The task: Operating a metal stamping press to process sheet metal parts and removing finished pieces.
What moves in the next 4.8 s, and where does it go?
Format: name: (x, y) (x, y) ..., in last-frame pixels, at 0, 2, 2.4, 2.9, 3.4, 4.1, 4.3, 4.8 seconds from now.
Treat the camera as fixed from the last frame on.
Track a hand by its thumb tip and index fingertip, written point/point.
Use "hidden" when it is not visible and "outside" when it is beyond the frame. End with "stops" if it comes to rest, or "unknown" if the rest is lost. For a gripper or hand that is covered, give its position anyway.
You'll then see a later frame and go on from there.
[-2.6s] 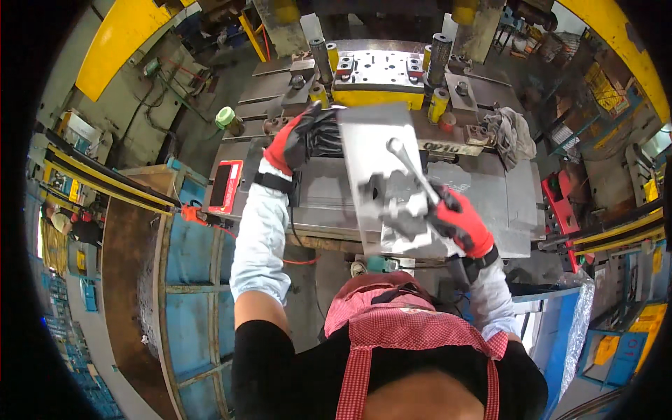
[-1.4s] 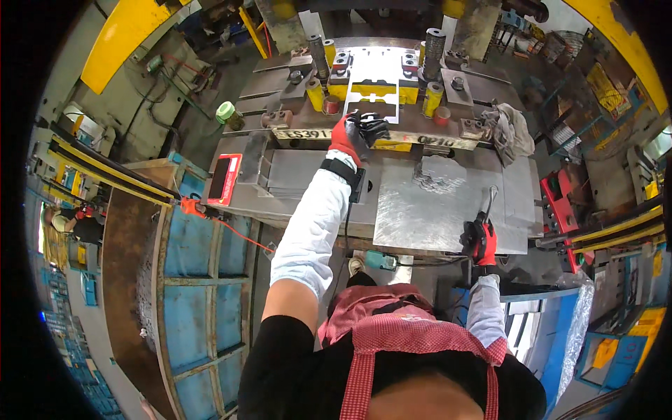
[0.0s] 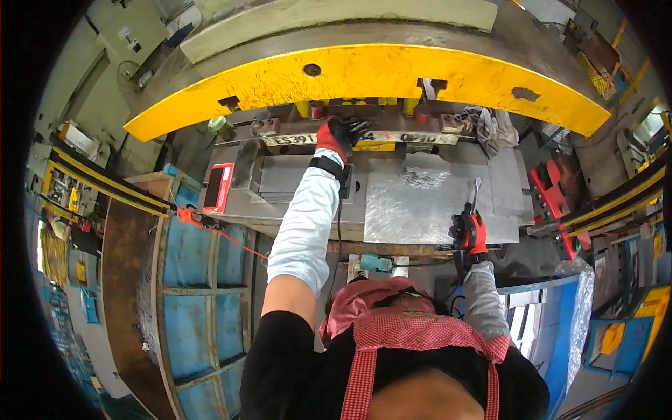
metal pickup tool: (474, 203) (457, 182) (446, 185) (395, 178) (359, 167) (393, 219) (414, 181) (398, 136)
rectangular metal sheet: hidden (357, 96) (284, 254) (126, 278) hidden hidden hidden hidden
rectangular metal sheet: (286, 175) (286, 175) (286, 175) (286, 175) (286, 175) (306, 178) (348, 115) (356, 83)
left hand: (335, 114)/(356, 116) (342, 129)/(355, 127) (247, 292)/(248, 292) (165, 265)/(173, 261) (312, 217)/(329, 216) (312, 225)/(314, 206) (337, 137)/(343, 131) (333, 109)/(345, 108)
right hand: (467, 213)/(466, 214) (457, 202)/(456, 186) (445, 204)/(445, 189) (402, 197)/(400, 186) (366, 177)/(368, 177) (411, 242)/(400, 217) (422, 214)/(416, 191) (406, 162)/(406, 161)

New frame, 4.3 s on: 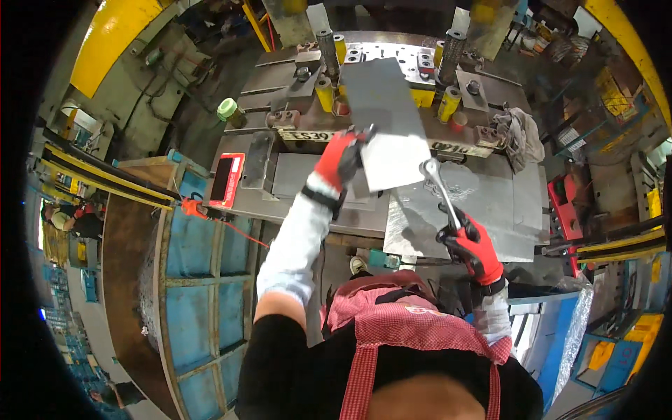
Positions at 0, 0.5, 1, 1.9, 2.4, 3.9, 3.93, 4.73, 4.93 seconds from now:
metal pickup tool: (447, 202) (437, 151) (434, 147) (500, 221) (500, 221) (500, 220) (501, 221) (439, 102) (416, 74)
rectangular metal sheet: (385, 124) (395, 84) (386, 87) (390, 86) (390, 88) (400, 90) (402, 89) (387, 92) (393, 88)
left hand: (364, 142)/(371, 135) (359, 107)/(372, 106) (368, 113)/(386, 119) (368, 109)/(376, 105) (364, 109)/(372, 105) (381, 112)/(374, 111) (373, 109)/(376, 108) (364, 114)/(382, 114) (374, 113)/(393, 117)
right hand: (453, 239)/(448, 212) (443, 182)/(443, 180) (451, 177)/(447, 171) (491, 232)/(491, 228) (491, 233)/(491, 233) (489, 231)/(490, 229) (490, 232)/(490, 230) (442, 132)/(439, 122) (419, 88)/(414, 87)

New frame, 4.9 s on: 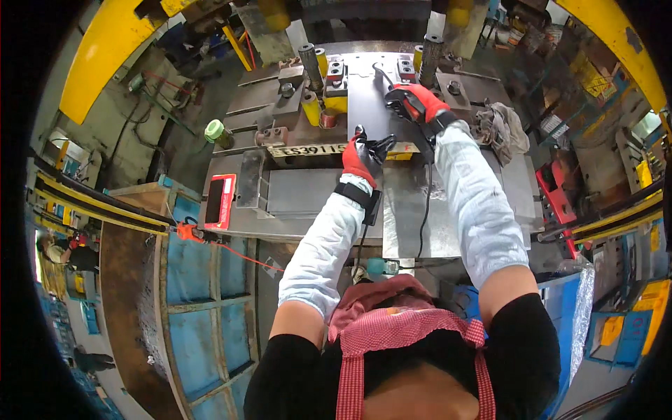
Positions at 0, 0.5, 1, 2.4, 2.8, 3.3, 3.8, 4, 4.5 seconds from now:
metal pickup tool: (391, 84) (467, 200) (464, 205) (491, 214) (492, 214) (490, 214) (490, 218) (494, 190) (386, 84)
rectangular metal sheet: (371, 101) (367, 104) (366, 83) (367, 89) stops
left hand: (355, 126)/(374, 128) (350, 131)/(367, 130) (350, 102)/(359, 96) (327, 244)/(320, 228) (328, 244)/(321, 228) (328, 242)/(320, 226) (327, 243)/(321, 223) (328, 246)/(321, 229) (368, 166)/(370, 166)
right hand: (395, 96)/(390, 96) (470, 222)/(467, 206) (462, 225)/(461, 209) (483, 226)/(482, 225) (483, 226)/(482, 226) (484, 224)/(482, 225) (482, 231)/(479, 227) (482, 213)/(486, 194) (394, 88)/(392, 94)

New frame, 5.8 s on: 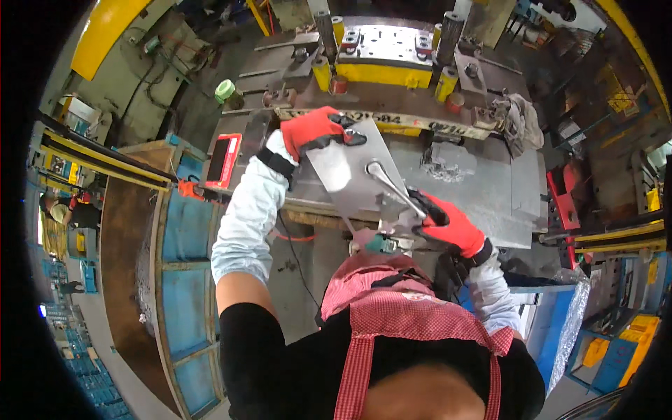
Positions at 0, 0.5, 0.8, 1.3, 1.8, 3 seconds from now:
metal pickup tool: (402, 196) (417, 70) (413, 63) (496, 199) (495, 206) (494, 205)
rectangular metal sheet: (365, 183) (392, 68) (387, 63) (386, 66) (386, 67) hidden
left hand: (331, 147)/(343, 140) (355, 107)/(381, 113) (360, 92)/(383, 95) (359, 91)/(378, 94) (355, 87)/(370, 90) (358, 88)/(376, 92)
right hand: (423, 232)/(417, 191) (426, 91)/(418, 91) (419, 81)/(417, 83) (484, 211)/(487, 202) (486, 216)/(484, 215) (484, 216)/(485, 210)

